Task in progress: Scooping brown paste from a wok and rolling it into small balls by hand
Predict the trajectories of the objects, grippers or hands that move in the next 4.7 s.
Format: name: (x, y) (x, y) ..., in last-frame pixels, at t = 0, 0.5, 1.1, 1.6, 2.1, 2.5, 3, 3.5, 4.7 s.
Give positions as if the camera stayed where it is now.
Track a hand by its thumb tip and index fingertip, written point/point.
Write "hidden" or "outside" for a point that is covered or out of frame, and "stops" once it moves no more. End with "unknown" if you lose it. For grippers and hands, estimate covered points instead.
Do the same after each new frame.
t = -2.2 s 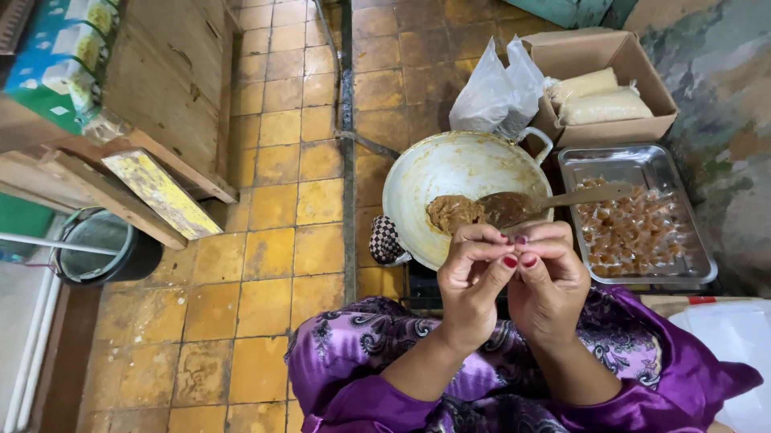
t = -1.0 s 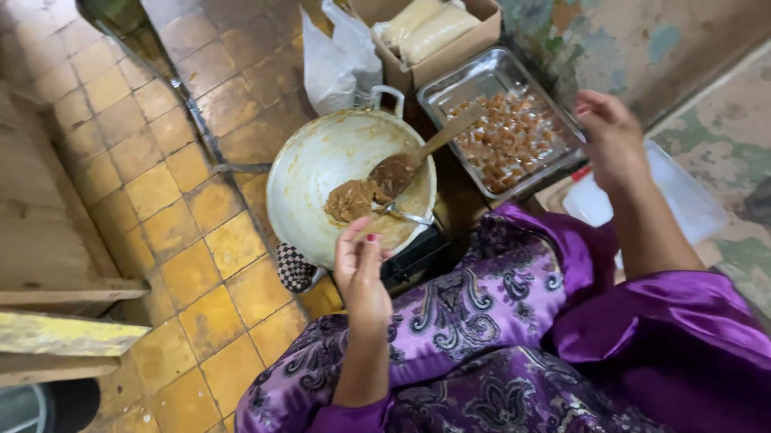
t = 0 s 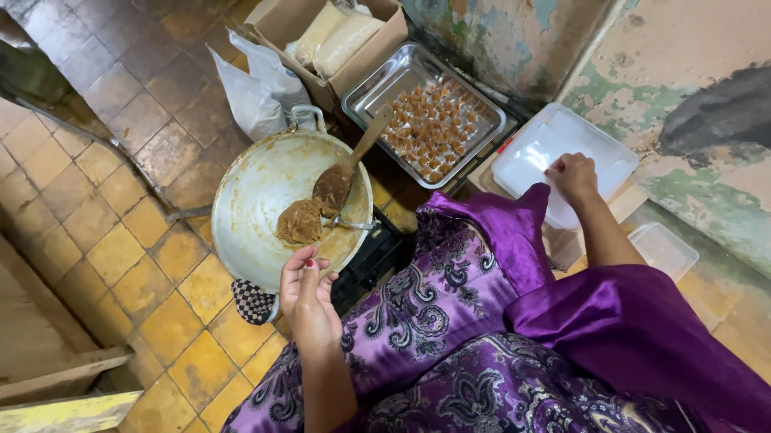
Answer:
metal spoon: (347, 225) (347, 225) (347, 225) (347, 225) (345, 215) (333, 207) (318, 236) (319, 224) (332, 229)
clear plastic wrapper for a paste ball: (555, 178) (563, 181) (492, 162) (248, 302) (252, 308) (243, 315) (241, 316) (251, 311) (255, 308)
left hand: (311, 262)/(308, 250) (303, 270)/(304, 260) (394, 238)/(387, 215) (268, 297)/(241, 294) (249, 315)/(241, 307) (240, 324)/(231, 317) (242, 323)/(232, 315) (253, 321)/(241, 313) (255, 316)/(246, 308)
right hand: (547, 173)/(554, 170) (561, 153)/(560, 159) (492, 160)/(492, 161) (376, 227)/(376, 211) (358, 220)/(363, 204) (349, 207)/(351, 202) (333, 230)/(334, 232) (338, 227)/(331, 223) (346, 227)/(351, 227)

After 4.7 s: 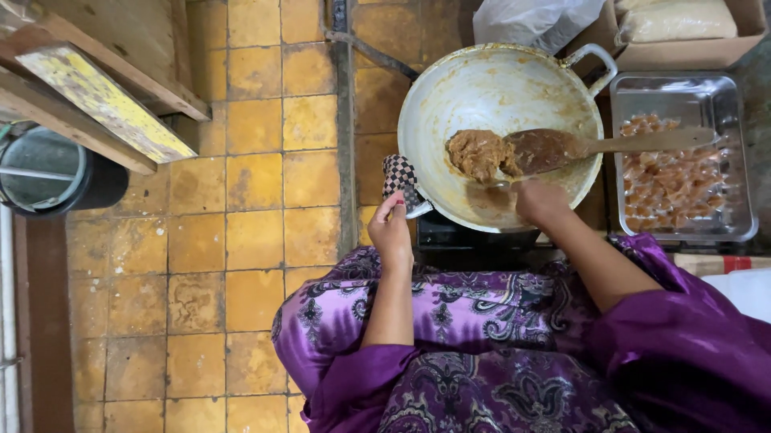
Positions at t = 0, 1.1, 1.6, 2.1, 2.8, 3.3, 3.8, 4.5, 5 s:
metal spoon: (501, 184) (503, 179) (500, 179) (495, 193) (520, 166) (501, 183) (514, 190) (526, 183) (534, 167)
clear plastic wrapper for a paste ball: (408, 198) (408, 194) (410, 192) (414, 197) (451, 183) (469, 179) (477, 178) (478, 178) (472, 173)
left hand: (404, 206)/(400, 192) (402, 205)/(399, 185) (405, 203)/(404, 185) (407, 203)/(404, 185) (449, 200)/(439, 174) (478, 197)/(456, 163) (483, 200)/(459, 160) (480, 199)/(456, 161) (466, 196)/(449, 161)
right hand: (519, 195)/(518, 197) (519, 194)/(521, 194) (508, 200)/(509, 200) (512, 208)/(507, 204) (551, 197)/(534, 172) (528, 218)/(520, 191) (525, 219)/(523, 197) (552, 200)/(548, 184) (555, 188)/(553, 167)

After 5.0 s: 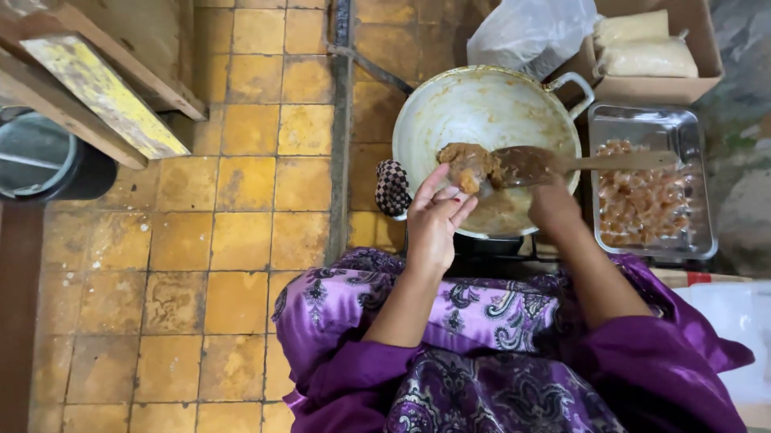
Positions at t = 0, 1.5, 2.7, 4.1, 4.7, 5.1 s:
metal spoon: (520, 183) (557, 220) stops
clear plastic wrapper for a paste ball: (465, 179) (551, 239) (692, 250) (727, 300) (701, 272) (667, 272)
left hand: (459, 200)/(444, 167) (526, 239)/(541, 202) (702, 261)/(692, 232) (734, 311)/(730, 281) (695, 271)/(695, 233) (665, 255)/(662, 249)
right hand: (539, 204)/(538, 185) (579, 245)/(561, 229) (711, 277)/(718, 273) outside/(683, 216) (716, 275)/(711, 268) (701, 254)/(681, 255)

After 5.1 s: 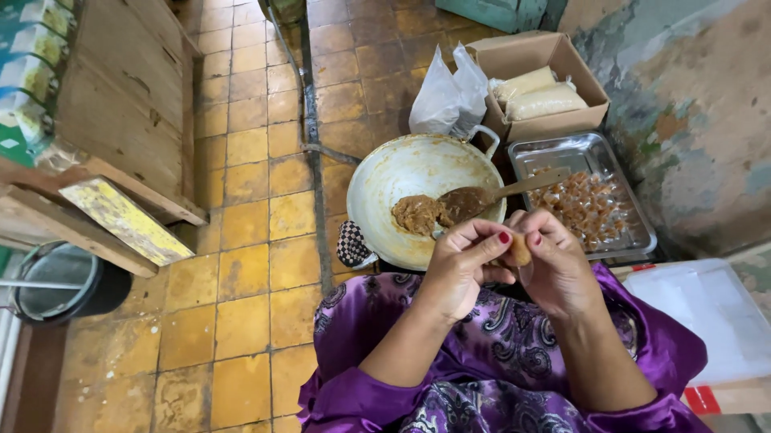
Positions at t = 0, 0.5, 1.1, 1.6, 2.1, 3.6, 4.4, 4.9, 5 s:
clear plastic wrapper for a paste ball: (517, 250) (522, 245) (516, 231) (521, 229) (529, 238) (535, 238) (523, 243) (522, 235) (521, 236)
left hand: (504, 236)/(509, 234) (509, 227)/(510, 230) (503, 221)/(507, 212) (511, 226)/(513, 217) (514, 233)/(512, 227) (529, 241)/(530, 228) (506, 229)/(510, 222) (506, 232)/(509, 233) (505, 232)/(507, 232)
right hand: (533, 230)/(528, 236) (534, 224)/(524, 235) (528, 242)/(526, 218) (530, 241)/(530, 222) (540, 245)/(536, 229) (547, 242)/(543, 235) (547, 227)/(532, 224) (537, 238)/(535, 237) (534, 239)/(534, 238)

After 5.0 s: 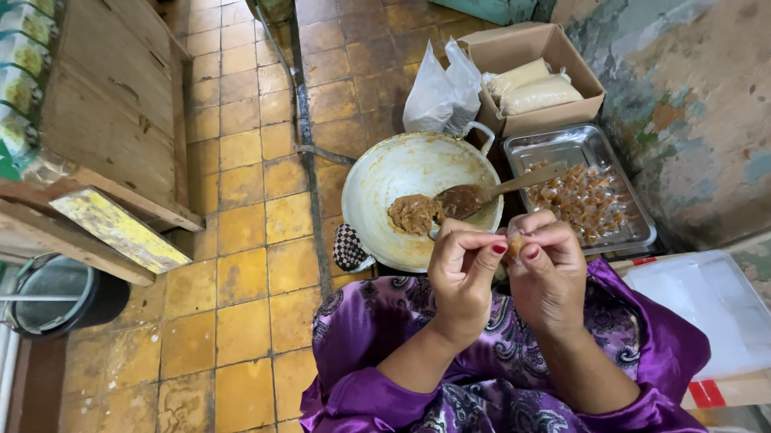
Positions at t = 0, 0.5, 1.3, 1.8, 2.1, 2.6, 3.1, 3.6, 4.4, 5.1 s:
clear plastic wrapper for a paste ball: (516, 243) (521, 244) (522, 243) (515, 239) (496, 220) (500, 221) (516, 236) (526, 241) (496, 248) hidden
left hand: (499, 240)/(501, 240) (515, 255)/(515, 245) (517, 256)/(516, 248) (509, 243)/(510, 241) (486, 229)/(492, 217) (483, 228)/(480, 220) (504, 234)/(504, 225) (521, 250)/(521, 246) (484, 250)/(477, 236) (430, 252)/(429, 241)
right hand: (529, 245)/(530, 243) (529, 259)/(526, 251) (532, 255)/(524, 251) (524, 246)/(518, 241) (515, 230)/(513, 209) (516, 219)/(509, 226) (533, 233)/(528, 227) (538, 249)/(530, 246) (514, 248)/(505, 248) (680, 286)/(692, 277)

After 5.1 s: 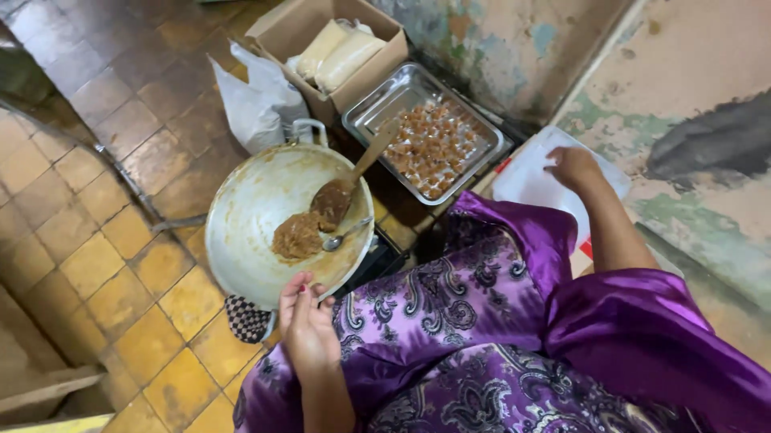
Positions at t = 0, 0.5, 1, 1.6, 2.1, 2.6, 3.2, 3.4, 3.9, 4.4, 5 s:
metal spoon: (345, 236) (345, 236) (345, 236) (345, 236) (345, 236) (345, 236) (342, 235) (321, 230) (317, 249) stops
clear plastic wrapper sheet: hidden (557, 183) (568, 199) (566, 192) (449, 212) (247, 268) (189, 344) (188, 350) hidden hidden hidden
left hand: (307, 291)/(301, 279) (311, 287)/(309, 278) (353, 274)/(354, 264) (424, 252)/(428, 239) (439, 218)/(436, 213) (248, 275)/(228, 267) (198, 352)/(195, 338) (200, 360)/(194, 347) (268, 327)/(274, 333) (256, 338)/(261, 341) (256, 339)/(261, 341)
right hand: (539, 169)/(544, 156) (558, 176)/(558, 180) (574, 185)/(587, 190) (576, 175)/(575, 176) (507, 214)/(502, 211) unknown

